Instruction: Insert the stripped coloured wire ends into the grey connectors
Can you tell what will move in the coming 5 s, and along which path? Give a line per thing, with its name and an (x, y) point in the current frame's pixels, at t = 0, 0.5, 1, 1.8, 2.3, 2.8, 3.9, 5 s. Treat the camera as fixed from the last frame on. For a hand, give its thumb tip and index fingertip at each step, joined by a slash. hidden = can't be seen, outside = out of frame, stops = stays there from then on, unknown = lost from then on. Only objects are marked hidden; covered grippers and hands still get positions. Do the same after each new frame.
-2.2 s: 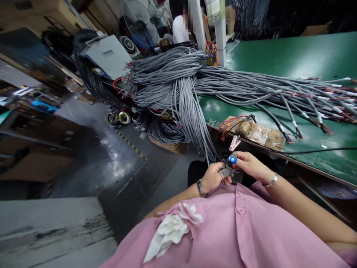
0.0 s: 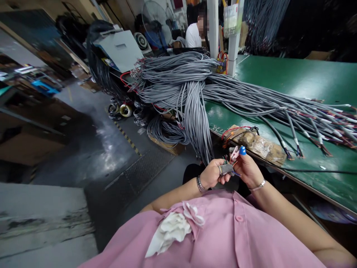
grey cable with fanned coloured wires: (227, 165) (227, 165) (224, 165) (223, 166) (226, 163) (226, 163) (223, 167) (219, 165)
left hand: (233, 166)/(230, 173) (233, 167)/(230, 173) (228, 167)/(226, 174) (227, 168)/(225, 175) (230, 166)/(231, 169) (229, 165)/(230, 169) (229, 168)/(229, 175) (223, 166)/(224, 174)
right hand: (243, 148)/(234, 153) (244, 148)/(234, 155) (241, 150)/(234, 155) (245, 149)/(236, 153) (244, 149)/(234, 154) (246, 147)/(235, 151) (234, 171)/(234, 170) (245, 154)/(237, 161)

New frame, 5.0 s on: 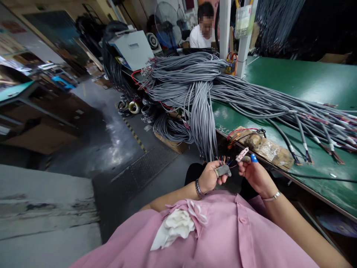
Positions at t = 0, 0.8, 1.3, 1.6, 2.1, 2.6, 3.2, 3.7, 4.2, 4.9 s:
left hand: (228, 166)/(228, 174) (238, 165)/(237, 170) (237, 167)/(235, 174) (237, 172)/(233, 180) (236, 165)/(234, 173) (236, 166)/(235, 174) (236, 168)/(234, 176) (236, 164)/(234, 172) (236, 165)/(235, 172) (234, 168)/(233, 175)
right hand: (251, 156)/(242, 162) (250, 150)/(242, 155) (250, 150)/(242, 154) (253, 151)/(242, 156) (252, 152)/(242, 156) (250, 151)/(243, 152) stops

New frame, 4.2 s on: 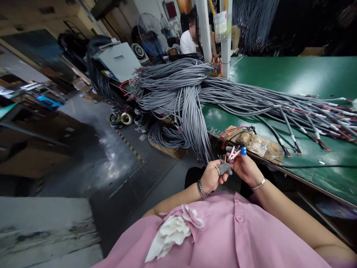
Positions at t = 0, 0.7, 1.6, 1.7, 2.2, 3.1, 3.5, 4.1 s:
grey cable with fanned coloured wires: (224, 162) (223, 166) (221, 163) (220, 162) (224, 162) (221, 187) (221, 187) hidden
left hand: (229, 165)/(229, 171) (227, 168)/(228, 175) (224, 166)/(225, 172) (224, 166)/(224, 170) (227, 167)/(226, 171) (222, 183)/(222, 178) (224, 129)/(225, 128) (249, 119)/(244, 109)
right hand: (242, 149)/(232, 153) (243, 149)/(234, 152) (245, 148)/(233, 154) (240, 149)/(233, 153) (240, 149)/(235, 154) (258, 169)/(251, 169) (325, 132)/(315, 137) (305, 134)/(299, 140)

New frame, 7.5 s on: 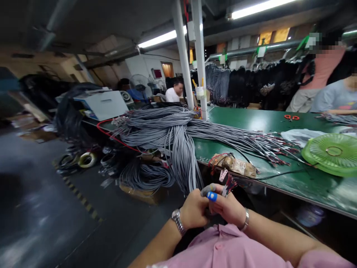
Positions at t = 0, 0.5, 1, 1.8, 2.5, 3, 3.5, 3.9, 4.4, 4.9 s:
bunch of grey cables with white sleeves: (224, 191) (203, 194) (206, 192) (200, 192) (203, 185) (207, 187) (213, 185) (200, 186) stops
right hand: (210, 195)/(204, 195) (188, 203)/(183, 205) (191, 195)/(187, 190) (208, 195)/(205, 193) (212, 206)/(209, 205) (217, 189)/(216, 189) (221, 187)/(221, 190) (219, 188)/(220, 193) (218, 185)/(217, 187) (218, 185)/(220, 188)

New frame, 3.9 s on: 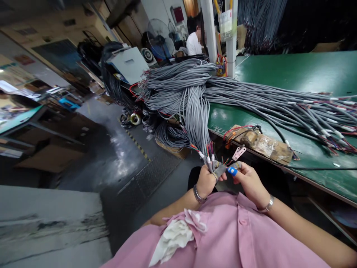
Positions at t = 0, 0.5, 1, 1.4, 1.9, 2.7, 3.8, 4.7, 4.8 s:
bunch of grey cables with white sleeves: (209, 161) (211, 161) (212, 161) (214, 161) (210, 161) (208, 160) (208, 159) (218, 153) (218, 153)
left hand: (225, 167)/(225, 176) (225, 168)/(222, 180) (227, 168)/(225, 179) (228, 169)/(224, 180) (225, 167)/(224, 177) (224, 165)/(223, 175) (223, 163)/(222, 173) (233, 163)/(229, 173) (233, 163)/(229, 173)
right hand: (230, 169)/(232, 173) (230, 166)/(229, 166) (230, 165)/(233, 168) (228, 165)/(229, 167) (229, 165)/(229, 167) (229, 166)/(232, 171) (232, 164)/(234, 168) (245, 146)/(235, 150) (245, 146)/(236, 150)

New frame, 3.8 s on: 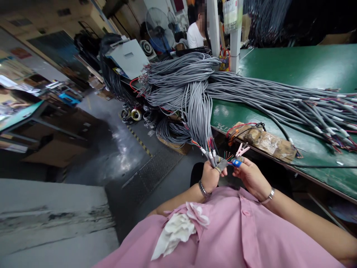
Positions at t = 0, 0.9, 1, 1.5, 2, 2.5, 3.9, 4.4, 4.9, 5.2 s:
bunch of grey cables with white sleeves: (211, 156) (222, 151) (222, 151) (220, 151) (218, 150) (219, 152) (214, 154) (217, 152) stops
left hand: (226, 161)/(225, 170) (237, 161)/(233, 170) (236, 161)/(232, 170) (234, 163)/(230, 172) (234, 160)/(231, 170) (233, 161)/(230, 171) (231, 161)/(228, 172) (233, 159)/(231, 169) stops
right hand: (235, 162)/(237, 165) (249, 144)/(239, 148) (248, 144)/(239, 147) (253, 144)/(240, 150) (250, 146)/(239, 149) (250, 144)/(241, 148) (252, 145)/(242, 150) (248, 147)/(242, 150) (248, 149)/(243, 149) (249, 147)/(239, 147)

